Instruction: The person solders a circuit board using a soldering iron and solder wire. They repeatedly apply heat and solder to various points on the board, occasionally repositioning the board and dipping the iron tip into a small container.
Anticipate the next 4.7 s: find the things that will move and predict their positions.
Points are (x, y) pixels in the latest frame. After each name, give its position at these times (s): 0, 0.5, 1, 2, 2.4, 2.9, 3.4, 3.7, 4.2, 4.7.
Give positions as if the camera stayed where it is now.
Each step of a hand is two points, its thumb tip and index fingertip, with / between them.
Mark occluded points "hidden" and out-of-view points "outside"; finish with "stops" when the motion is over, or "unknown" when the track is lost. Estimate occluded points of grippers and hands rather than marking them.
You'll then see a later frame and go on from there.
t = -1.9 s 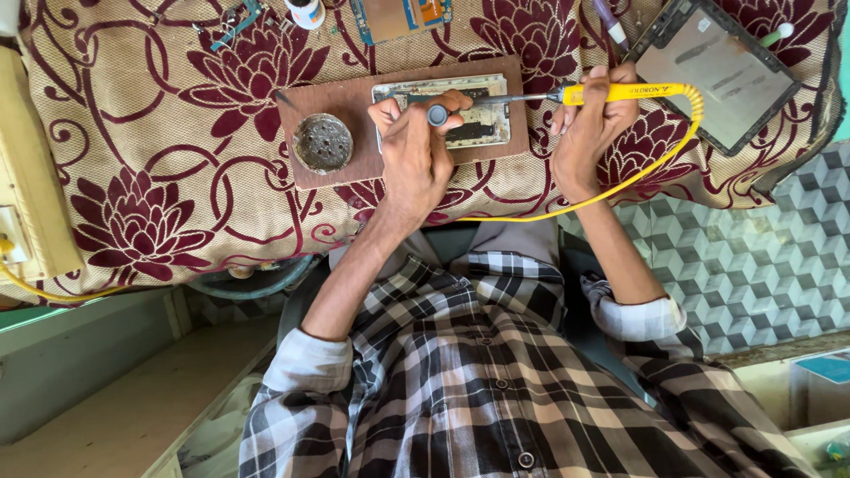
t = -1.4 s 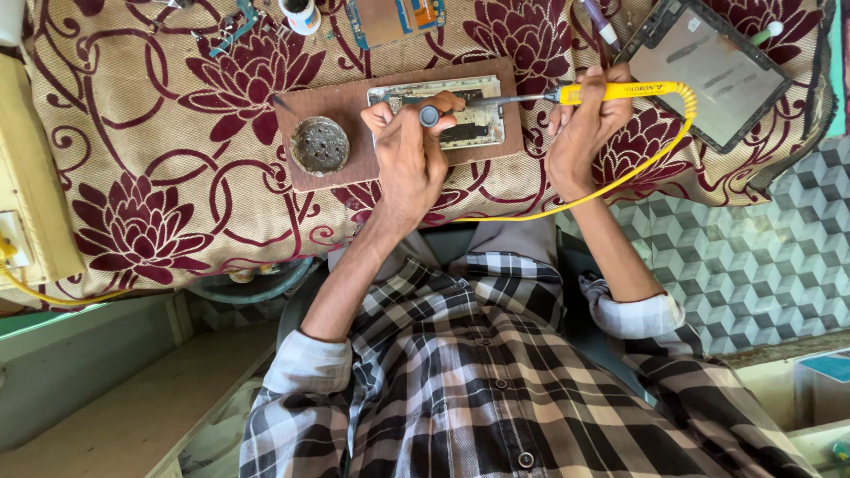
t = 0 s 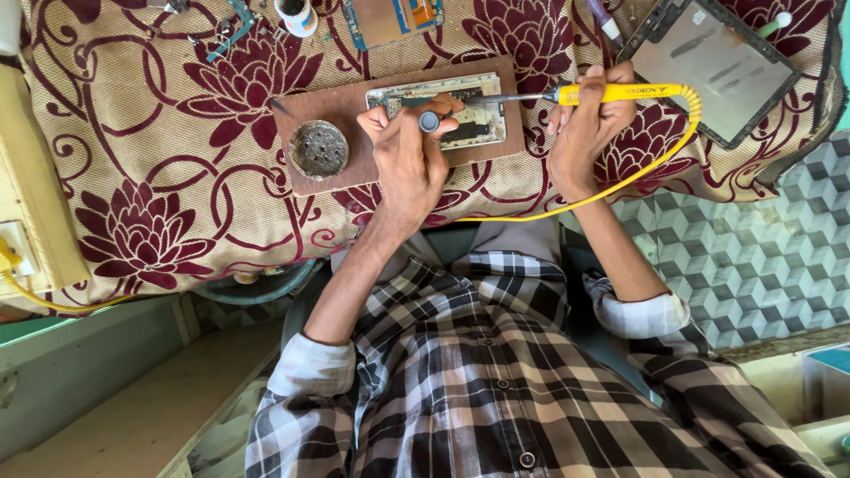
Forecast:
right hand: (591, 74)/(593, 91) (592, 67)/(590, 92) (597, 62)/(590, 77) (587, 61)/(577, 77) (588, 63)/(578, 83) (586, 62)/(578, 79) (605, 64)/(599, 79) stops

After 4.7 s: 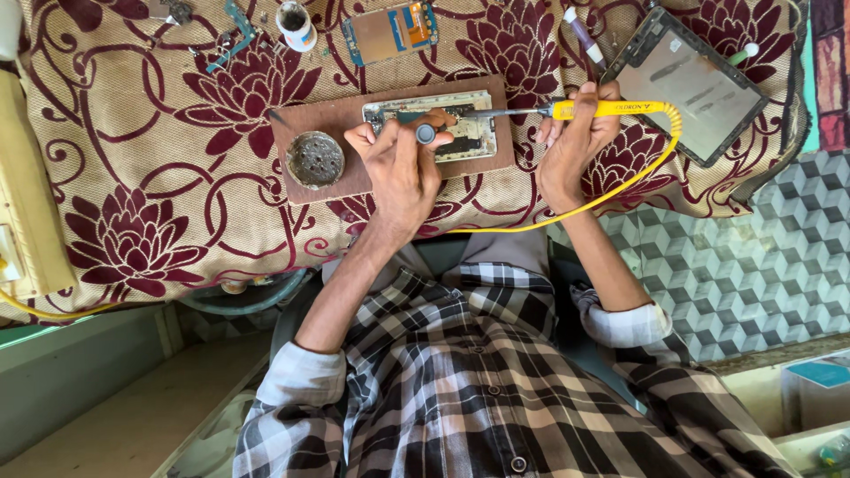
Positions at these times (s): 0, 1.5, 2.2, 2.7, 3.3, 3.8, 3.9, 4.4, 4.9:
right hand: (589, 88)/(584, 102) (591, 85)/(582, 106) (573, 85)/(563, 101) (569, 90)/(565, 106) (572, 91)/(569, 110) (571, 86)/(569, 108) (571, 86)/(568, 106) (579, 82)/(571, 100) (574, 81)/(571, 95)

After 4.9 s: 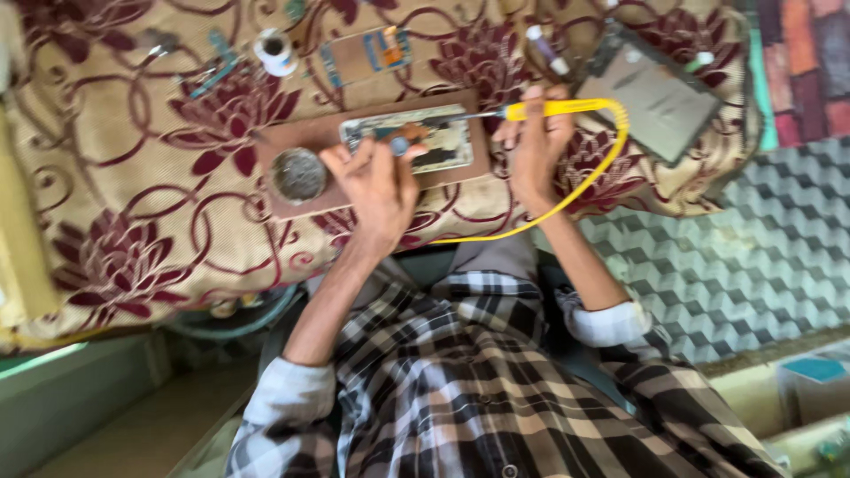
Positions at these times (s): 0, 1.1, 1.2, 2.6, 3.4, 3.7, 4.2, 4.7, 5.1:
yellow soldering iron: (529, 110) (535, 116) (534, 114) (525, 106) (514, 136) (528, 148) (377, 206) (366, 216) (360, 215)
black and orange screwdriver with grey cap: (405, 141) (406, 141) (405, 140) (359, 147) (340, 169) (263, 217) (201, 216) stops
left hand: (401, 155)/(400, 161) (400, 155)/(397, 152) (405, 153)/(396, 155) (369, 158)/(313, 163) (331, 195)/(337, 188) (256, 221)/(259, 207) (184, 225)/(187, 207) (186, 232)/(194, 212) (192, 226)/(197, 207)
right hand: (536, 92)/(534, 105) (537, 98)/(537, 109) (541, 97)/(542, 102) (523, 105)/(524, 95) (516, 122)/(521, 136) (538, 139)/(531, 142) (368, 208)/(368, 192) (350, 210)/(355, 201) (347, 209)/(349, 198)

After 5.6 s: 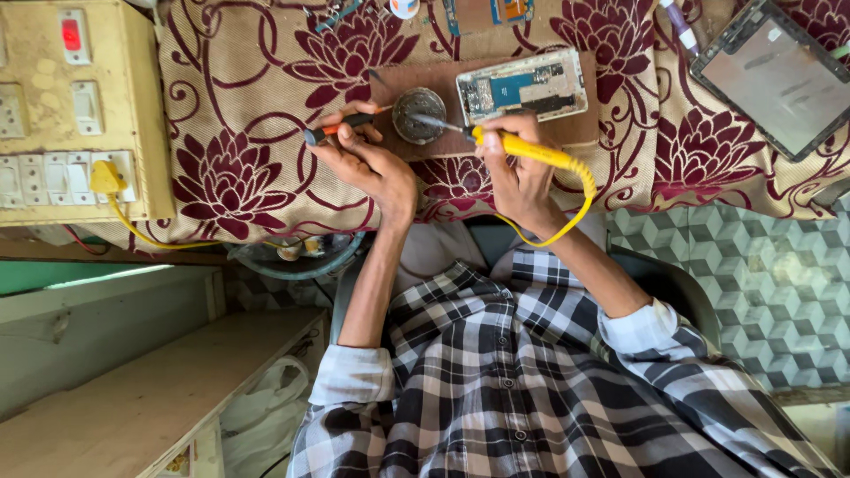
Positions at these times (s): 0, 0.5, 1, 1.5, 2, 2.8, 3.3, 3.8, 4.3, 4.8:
yellow soldering iron: (498, 139) (510, 148) (502, 134) (487, 138) (534, 132) (685, 98) (682, 103) (666, 104) stops
black and orange screwdriver with grey cap: (347, 123) (348, 124) (346, 124) (351, 123) (338, 130) (522, 36) (480, 66) (487, 92) (477, 94) (498, 110)
left hand: (341, 128)/(341, 113) (343, 128)/(338, 110) (337, 134)/(338, 117) (340, 128)/(344, 112) (327, 132)/(331, 119) (522, 38)/(527, 28) (482, 69)/(492, 68) (477, 120)/(491, 93) (475, 113)/(487, 92) (482, 131)/(502, 105)
right hand: (489, 134)/(491, 127) (503, 142)/(504, 134) (491, 124)/(492, 116) (472, 135)/(476, 124) (537, 125)/(532, 116) (713, 95)/(682, 87) (709, 96)/(677, 91) (681, 95)/(657, 94) (681, 92)/(659, 98) (680, 91)/(656, 104)

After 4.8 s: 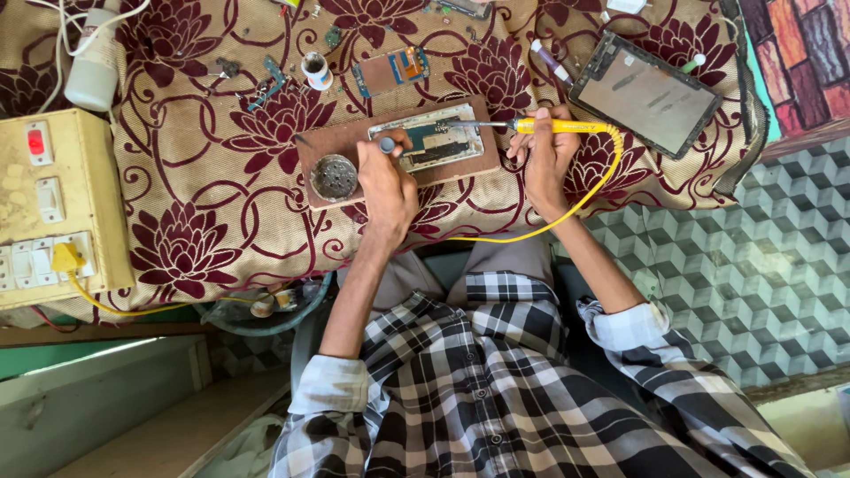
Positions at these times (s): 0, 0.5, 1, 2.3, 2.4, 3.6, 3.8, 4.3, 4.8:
yellow soldering iron: (535, 126) (535, 128) (533, 128) (513, 140) (510, 145) (479, 166) (466, 147) (424, 110) (430, 104)
black and orange screwdriver with grey cap: (397, 149) (395, 151) (400, 150) (365, 165) (367, 158) (376, 155) (387, 156) (383, 154) (372, 152)
small round metal tin: (335, 177) (335, 177) (335, 177) (322, 179) (322, 177) (310, 175) stops
left hand: (389, 168)/(396, 144) (390, 171)/(400, 140) (389, 169)/(400, 138) (368, 161)/(368, 148) (367, 159)/(367, 147) (373, 169)/(377, 143) (376, 166)/(386, 149) (372, 160)/(385, 148) (369, 153)/(376, 146)
right hand: (544, 111)/(533, 124) (545, 115)/(531, 124) (539, 114)/(529, 127) (525, 132)/(514, 133) (518, 134)/(508, 139) (480, 152)/(483, 159) (457, 130)/(469, 145) (403, 104)/(433, 117) (423, 100)/(430, 105)

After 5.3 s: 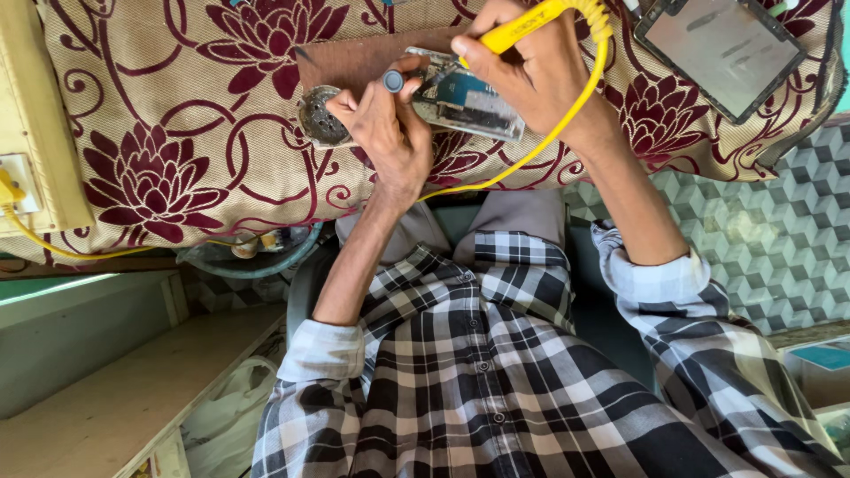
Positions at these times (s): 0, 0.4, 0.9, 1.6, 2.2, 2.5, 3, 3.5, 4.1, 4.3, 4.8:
yellow soldering iron: (490, 44) (485, 25) (506, 29) (505, 21) (497, 5) (571, 32) (670, 63) (687, 68) (598, 83) (593, 87) (598, 93)
black and orange screwdriver with grey cap: (405, 80) (408, 77) (413, 77) (418, 77) (418, 78) (415, 84) (480, 168) (504, 103) (427, 101) (424, 104) (411, 117)
opened white phone with blue circuit board: (465, 97) (469, 91) (469, 91) (469, 91) (469, 91) (469, 91) (469, 91) (469, 73) (477, 82) stops
left hand: (399, 84)/(415, 72) (397, 75)/(412, 57) (404, 80)/(420, 61) (405, 74)/(420, 52) (409, 76)/(424, 60) (406, 81)/(423, 68) (469, 160)/(485, 160) (493, 109)/(509, 107) (401, 104)/(418, 89) (400, 110)/(419, 96) (402, 108)/(424, 102)
right hand: (464, 48)/(481, 48) (471, 32)/(482, 21) (484, 27)/(490, 34) (492, 20)/(487, 20) outside/(480, 3) (578, 6)/(552, 19) (700, 46)/(672, 54) (726, 53)/(688, 55) (623, 69)/(598, 72) (616, 69)/(593, 75) (618, 74)/(598, 86)

